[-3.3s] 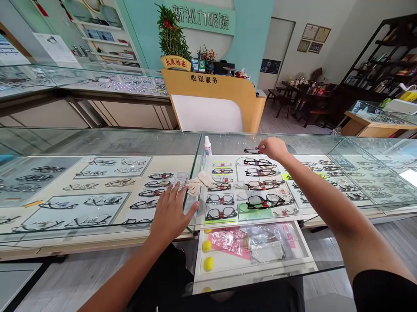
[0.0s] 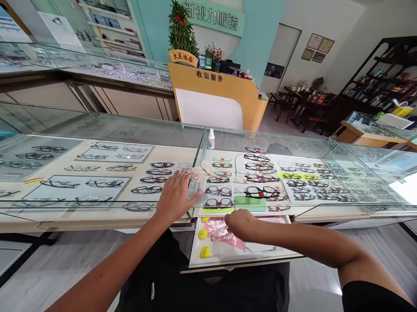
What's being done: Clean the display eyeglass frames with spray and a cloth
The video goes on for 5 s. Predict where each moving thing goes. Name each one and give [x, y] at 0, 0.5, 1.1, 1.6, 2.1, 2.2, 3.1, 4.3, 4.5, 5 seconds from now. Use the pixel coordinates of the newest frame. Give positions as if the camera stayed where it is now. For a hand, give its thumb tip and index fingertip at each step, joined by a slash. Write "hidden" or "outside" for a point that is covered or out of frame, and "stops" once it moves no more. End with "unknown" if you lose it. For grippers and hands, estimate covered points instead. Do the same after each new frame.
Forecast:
black round eyeglasses with red tag: [262, 192] [262, 192] [262, 192] [262, 192] [262, 192] [262, 192] [262, 192] [259, 192] [266, 199] [279, 211]
white display drawer: [242, 241] [242, 241] [242, 241] [242, 241] [243, 237] [243, 237] [235, 221] stops
clear eyeglasses with red tag: hidden [253, 138] [253, 147] stops
brown eyeglasses with red tag: [260, 178] [260, 178] [260, 178] [260, 178] [260, 178] [260, 178] [260, 178] [260, 178] [260, 178] [264, 166]
left hand: [199, 190]/[192, 174] [197, 188]/[191, 175] [194, 187]/[189, 177] [195, 187]/[191, 177] [186, 223]/[190, 192] [184, 241]/[190, 197] [195, 214]/[191, 189] [198, 210]/[198, 190] [240, 191]/[242, 184] [260, 174]/[258, 175]
right hand: [233, 229]/[230, 225] [259, 142]/[256, 142] [259, 144]/[256, 143] [267, 162]/[268, 157] [297, 223]/[297, 216] [295, 223]/[297, 215] [289, 198]/[291, 192] [267, 193]/[265, 195] [276, 200]/[274, 202] [292, 215]/[287, 214]

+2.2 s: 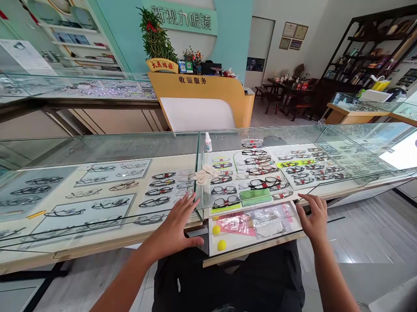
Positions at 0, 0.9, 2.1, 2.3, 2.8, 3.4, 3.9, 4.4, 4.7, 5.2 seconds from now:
black round eyeglasses with red tag: [265, 184] [265, 184] [262, 183] [270, 187] [283, 196] [285, 196] [281, 183] [241, 159] [221, 139] [222, 139]
white display drawer: [254, 227] [243, 215] stops
brown eyeglasses with red tag: [261, 171] [261, 171] [261, 171] [261, 171] [262, 158] [260, 157] stops
dark eyeglasses with red tag: [257, 160] [257, 160] [257, 160] [257, 160] [259, 155] [259, 150] [254, 150] stops
left hand: [202, 239]/[200, 199] [207, 213]/[199, 191] [210, 209]/[206, 191] [244, 184]/[245, 178] [260, 166]/[258, 168] [256, 158]/[256, 159] [266, 163]/[265, 165] [244, 163]/[241, 168] [224, 142]/[223, 144] [221, 141]/[218, 146]
right hand: [299, 203]/[299, 196] [290, 183]/[290, 177] [269, 182]/[268, 184] [278, 186]/[277, 189] [295, 196]/[290, 196] [297, 197]/[293, 197] [294, 184]/[290, 182] [254, 161]/[249, 160] [226, 138]/[225, 142] [223, 137]/[224, 141]

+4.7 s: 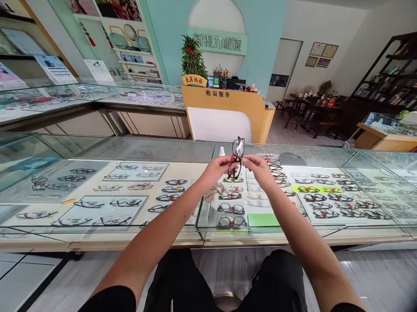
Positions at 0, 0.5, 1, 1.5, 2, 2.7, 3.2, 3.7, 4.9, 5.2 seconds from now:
black round eyeglasses with red tag: [237, 159] [237, 157] [241, 156] [243, 156] [237, 159] [258, 145] [255, 150] [246, 153] [233, 161] [241, 155]
small white spray bottle: [222, 153] [222, 153] [222, 153] [222, 153] [222, 153] [222, 153] [222, 157] [211, 150] [220, 161] [224, 161]
left hand: [240, 163]/[238, 163] [236, 161]/[233, 164] [227, 155]/[227, 158] [212, 148]/[216, 148] [228, 154]/[231, 159] [223, 157]/[219, 153] [224, 162]/[223, 156] [210, 146]/[216, 147] [224, 153]/[223, 168] [229, 158]/[224, 171]
right hand: [242, 160]/[241, 162] [239, 157]/[240, 160] [243, 157]/[245, 161] [247, 156]/[249, 160] [240, 158]/[241, 162] [259, 147]/[258, 149] [256, 151]/[256, 151] [245, 153]/[248, 157] [234, 161]/[236, 164] [241, 154]/[244, 158]

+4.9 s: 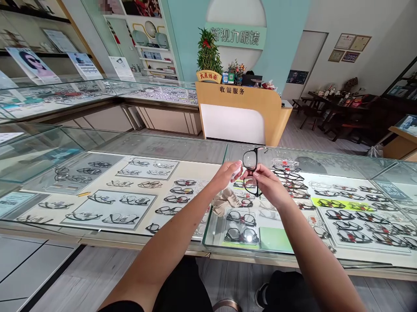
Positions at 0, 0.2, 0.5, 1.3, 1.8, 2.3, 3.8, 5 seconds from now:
black round eyeglasses with red tag: [251, 171] [261, 164] [261, 163] [266, 162] [270, 161] [271, 161] [258, 168] [253, 172]
small white spray bottle: [237, 171] [242, 171] [228, 165] [209, 155] stops
beige cleaning cloth: [225, 201] [225, 201] [225, 201] [225, 201] [225, 201] [227, 202] [240, 161] [256, 160]
right hand: [254, 172]/[255, 175] [263, 163]/[265, 169] [263, 164]/[265, 169] [268, 162]/[270, 166] [272, 162]/[273, 165] [274, 162]/[275, 165] [263, 170]/[263, 172] [255, 170]/[253, 172]

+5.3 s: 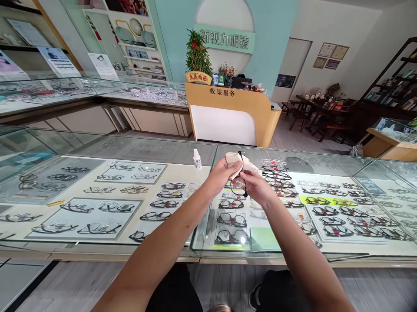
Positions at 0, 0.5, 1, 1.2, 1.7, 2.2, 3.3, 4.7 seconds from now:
left hand: [244, 162]/[241, 164] [239, 165]/[239, 159] [235, 156]/[239, 161] [240, 168]/[240, 160] [236, 158]/[239, 161] [241, 159]/[238, 166] [238, 160]/[239, 162] [236, 155]/[236, 164]

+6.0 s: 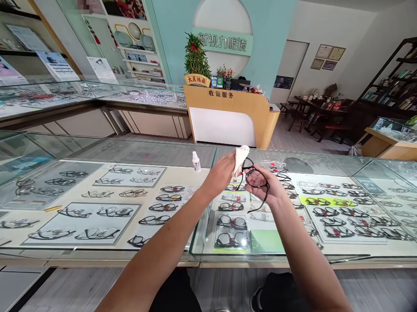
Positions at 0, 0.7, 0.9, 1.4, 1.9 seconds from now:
black round eyeglasses with red tag: [252, 174] [245, 164] [249, 167] [252, 167] [246, 167]
beige cleaning cloth: [240, 159] [240, 169] [246, 179] stops
left hand: [234, 169]/[246, 157] [244, 170]/[241, 175] [252, 175]/[239, 182] [250, 173]/[242, 183] [255, 178]/[249, 179]

